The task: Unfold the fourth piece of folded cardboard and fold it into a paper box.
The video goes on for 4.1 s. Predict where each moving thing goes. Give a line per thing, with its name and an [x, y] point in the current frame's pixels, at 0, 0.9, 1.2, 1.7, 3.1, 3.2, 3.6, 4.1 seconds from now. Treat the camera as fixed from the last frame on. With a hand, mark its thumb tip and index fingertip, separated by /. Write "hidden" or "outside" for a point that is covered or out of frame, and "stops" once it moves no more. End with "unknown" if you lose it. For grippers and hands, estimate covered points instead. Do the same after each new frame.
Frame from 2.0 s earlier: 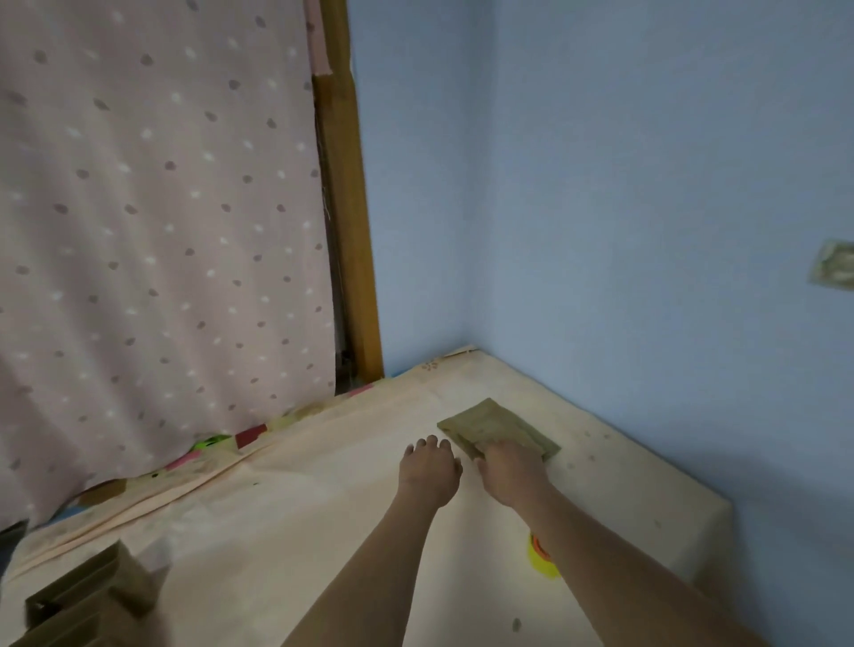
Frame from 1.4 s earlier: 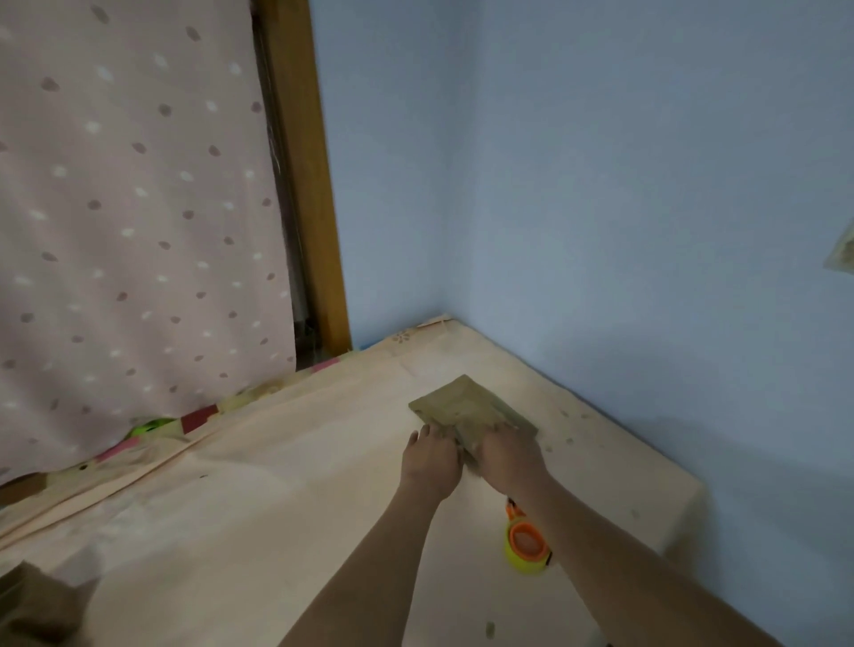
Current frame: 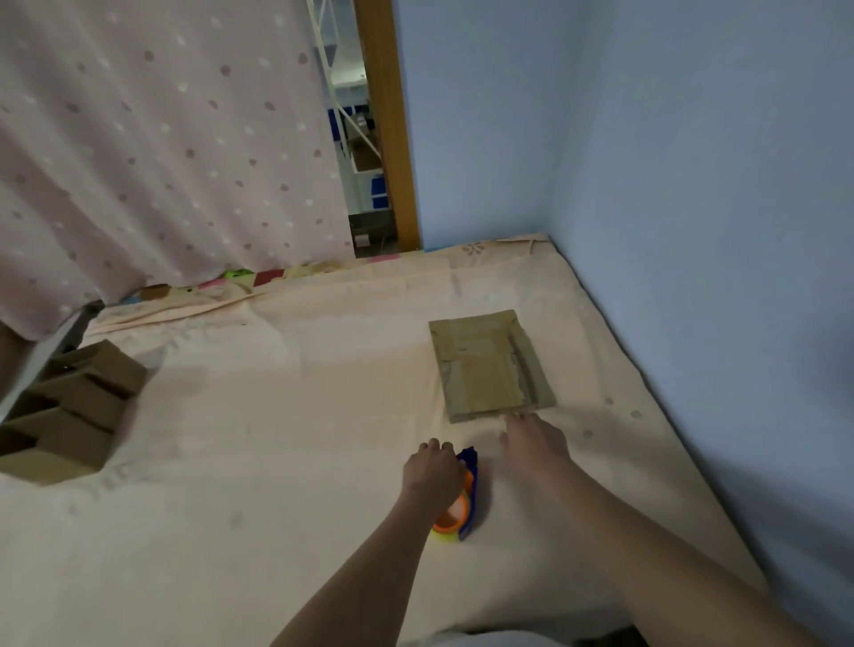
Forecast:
small brown cardboard box: [483, 372] [483, 372] [483, 372] [479, 377] [470, 381] [472, 381] [499, 381] [542, 434]
orange and blue tape dispenser: [456, 500] [451, 491] [451, 490] [448, 482] [452, 484] [453, 483] [451, 478] [459, 496]
left hand: [459, 455]/[445, 451] [462, 509]/[454, 515] [460, 507]/[451, 507] [438, 481]/[432, 490] [471, 505]/[458, 501] [471, 508]/[459, 503] [466, 509]/[456, 507] [484, 463]/[485, 456]
right hand: [504, 425]/[508, 424] [506, 424]/[513, 419] [505, 414]/[512, 414] [499, 393]/[508, 403] [489, 386]/[501, 388] [490, 378]/[502, 383] [524, 382]/[523, 379] [584, 425]/[581, 423]

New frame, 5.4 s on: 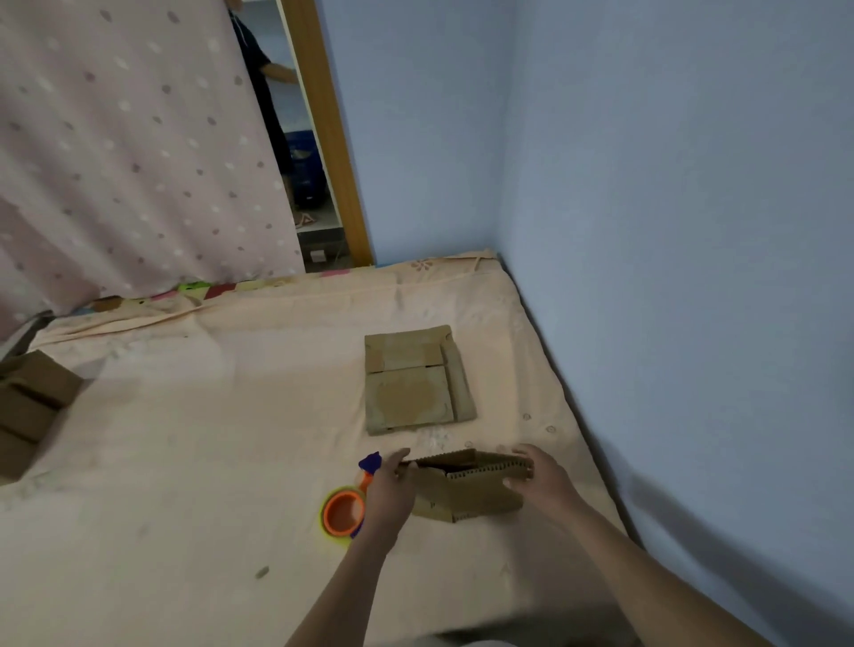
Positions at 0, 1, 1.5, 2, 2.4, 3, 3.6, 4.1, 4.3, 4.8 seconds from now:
small brown cardboard box: [463, 486] [455, 500] [459, 514] [458, 515] [458, 516] [455, 513] [457, 520] [456, 520] [455, 518] [457, 494]
left hand: [411, 462]/[411, 450] [408, 476]/[410, 467] [421, 505]/[420, 505] [418, 504]/[420, 510] [416, 506]/[418, 511] [415, 500]/[412, 506] [426, 497]/[423, 511] [426, 496]/[417, 482] [431, 496]/[421, 486] [431, 484]/[430, 461]
right hand: [505, 482]/[510, 451] [502, 483]/[496, 490] [490, 499]/[496, 492] [485, 499]/[495, 493] [484, 487]/[493, 476] [482, 497]/[471, 445] [466, 499]/[462, 483] [473, 510]/[470, 477] [475, 506]/[483, 468] [470, 494]/[473, 457]

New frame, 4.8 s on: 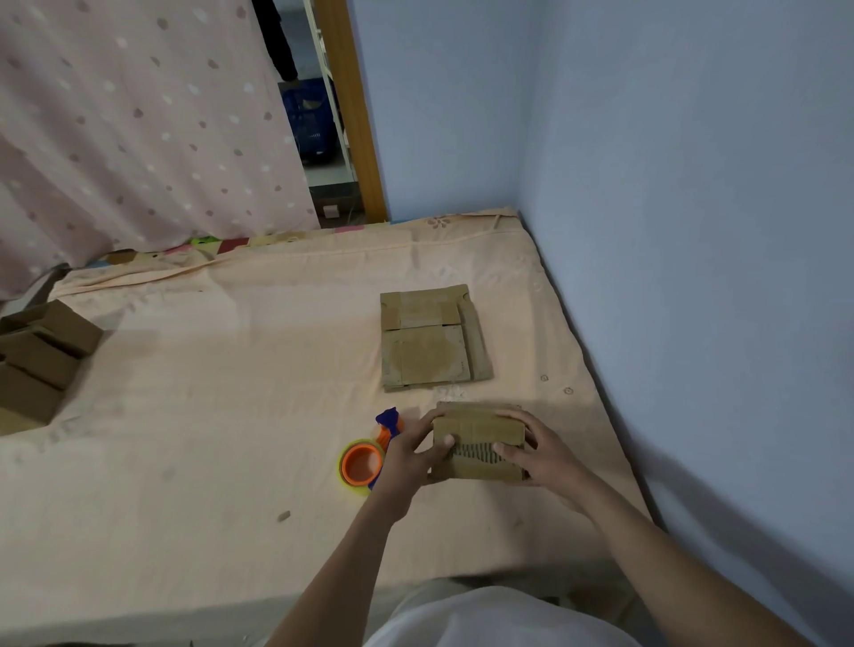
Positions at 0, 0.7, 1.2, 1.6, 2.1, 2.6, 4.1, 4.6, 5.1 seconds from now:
small brown cardboard box: [478, 444] [470, 437] [472, 451] [471, 452] [468, 447] [469, 442] [472, 479] stops
left hand: [453, 434]/[452, 412] [462, 443]/[437, 407] [455, 479]/[438, 416] [420, 430]/[427, 433] [420, 431]/[431, 434] [435, 431]/[436, 425] [435, 476]/[430, 478] [427, 469]/[433, 474] [437, 470]/[429, 472]
right hand: [491, 445]/[495, 410] [482, 465]/[500, 438] [487, 487]/[500, 429] [509, 422]/[504, 431] [511, 437]/[500, 420] [500, 437]/[504, 418] [501, 475]/[512, 454] [504, 477]/[493, 452] [477, 478]/[490, 452]

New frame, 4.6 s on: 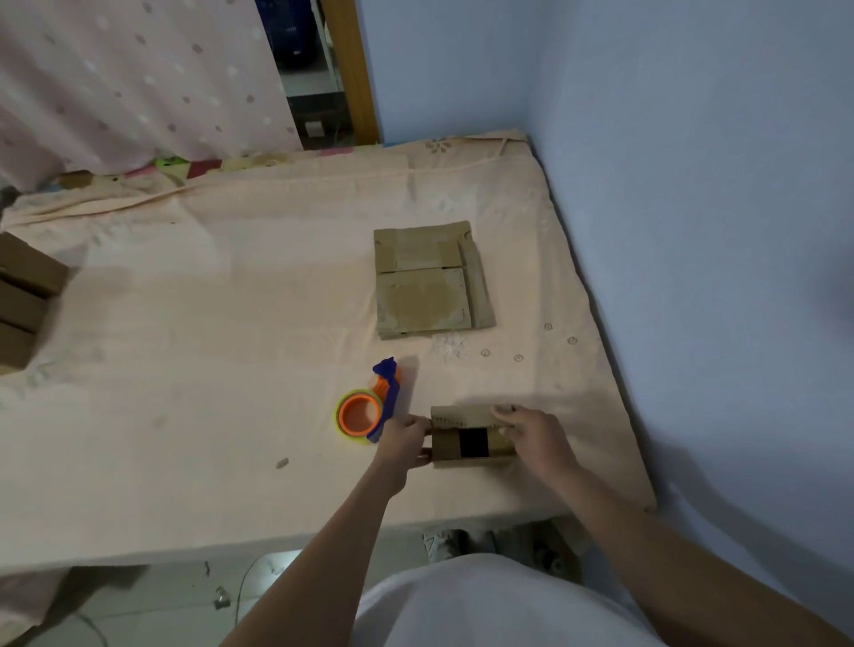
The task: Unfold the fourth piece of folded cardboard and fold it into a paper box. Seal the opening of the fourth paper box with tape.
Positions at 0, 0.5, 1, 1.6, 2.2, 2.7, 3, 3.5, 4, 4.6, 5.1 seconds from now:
small brown cardboard box: [471, 436] [469, 431] [468, 430] [459, 384] [461, 380] [455, 382] [458, 384] [457, 385] [456, 386] [466, 392] [466, 392]
orange and blue tape dispenser: [368, 406] [368, 406] [368, 406] [368, 406] [364, 393] [371, 389] [415, 343] [428, 346] [441, 346] [441, 359] [447, 359]
left hand: [426, 422]/[433, 426] [437, 422]/[428, 424] [446, 430]/[434, 403] [436, 381]/[429, 360] [387, 375]/[388, 392] [372, 412]/[373, 408] [382, 352]/[394, 355] [394, 340]/[408, 346] [443, 371]/[425, 348] [423, 392]/[424, 355] [428, 382]/[442, 334]
right hand: [505, 429]/[494, 405] [477, 432]/[491, 404] [484, 439]/[491, 402] [482, 387]/[484, 358] [454, 423]/[464, 380] [446, 392]/[456, 351] [450, 393]/[456, 353] [450, 392]/[454, 353] [448, 394]/[444, 363] [479, 336]/[472, 344] [494, 358]/[489, 358]

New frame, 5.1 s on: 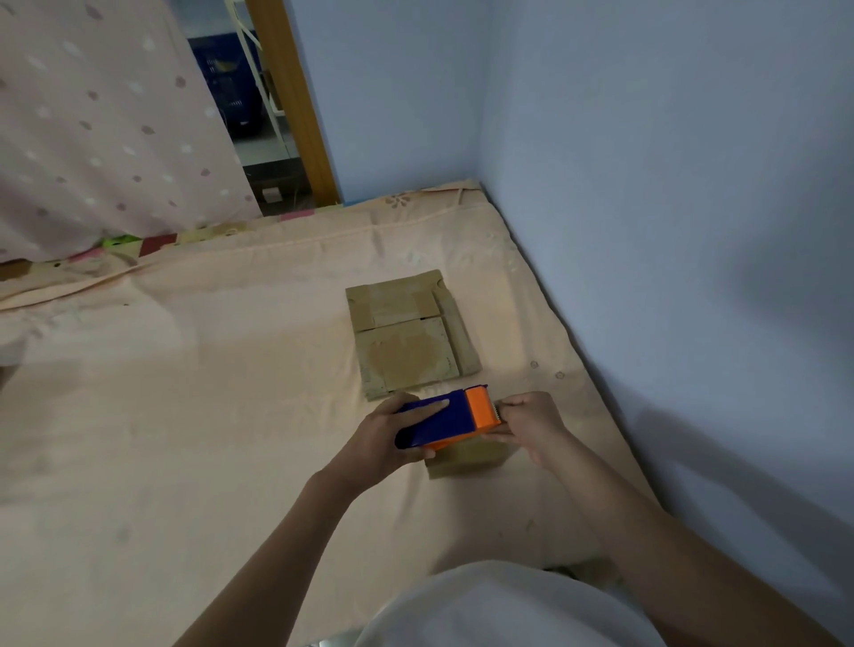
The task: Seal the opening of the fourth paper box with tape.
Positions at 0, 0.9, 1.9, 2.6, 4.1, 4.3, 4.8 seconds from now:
orange and blue tape dispenser: [447, 419] [452, 426] [431, 443] [433, 440] [411, 446] [404, 445] [396, 446]
left hand: [431, 447]/[438, 393] [431, 457]/[444, 415] [414, 471]/[429, 433] [413, 464]/[432, 430] [391, 478]/[414, 432] [379, 476]/[406, 431] [373, 469]/[397, 432]
right hand: [493, 410]/[487, 410] [500, 415]/[498, 415] [500, 428]/[500, 430] [501, 416]/[504, 416] [491, 440]/[520, 410] [494, 439]/[516, 416] [507, 428]/[501, 426]

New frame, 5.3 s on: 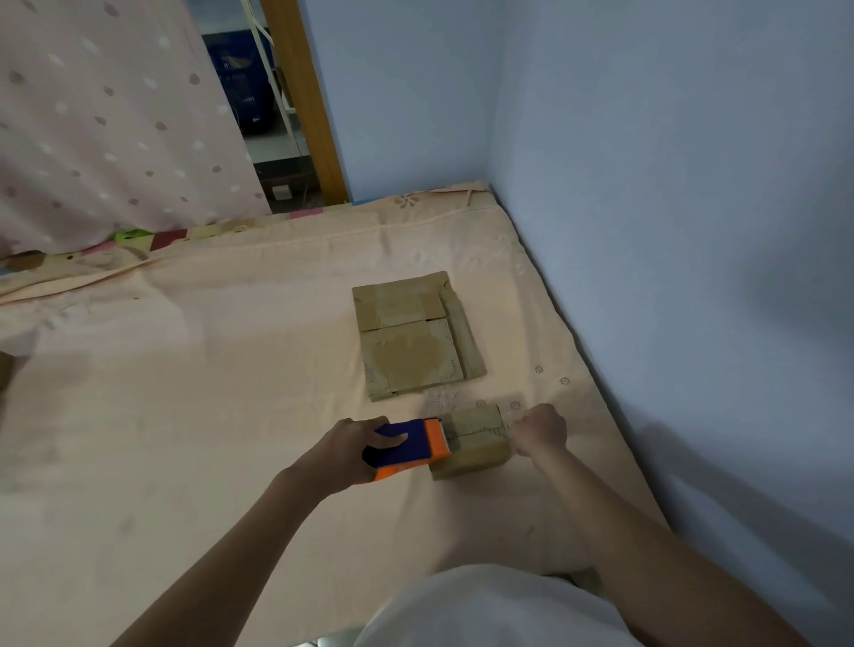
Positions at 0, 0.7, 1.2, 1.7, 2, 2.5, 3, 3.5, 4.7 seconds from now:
orange and blue tape dispenser: [403, 446] [403, 441] [402, 441] [404, 444] [401, 444] [389, 444] [376, 449] [355, 443] [364, 468]
left hand: [382, 460]/[406, 428] [375, 459]/[403, 427] [371, 462]/[401, 431] [375, 462]/[404, 430] [367, 469]/[399, 435] [359, 469]/[386, 435] [345, 468]/[374, 434] [350, 443]/[365, 438] [424, 439]/[428, 432]
right hand: [510, 426]/[513, 431] [487, 413]/[500, 417] [470, 457]/[453, 427] [454, 454]/[454, 417] [453, 469]/[447, 429] [454, 460]/[450, 431] [455, 459]/[449, 430] [453, 461]/[447, 435] [454, 456]/[442, 418]

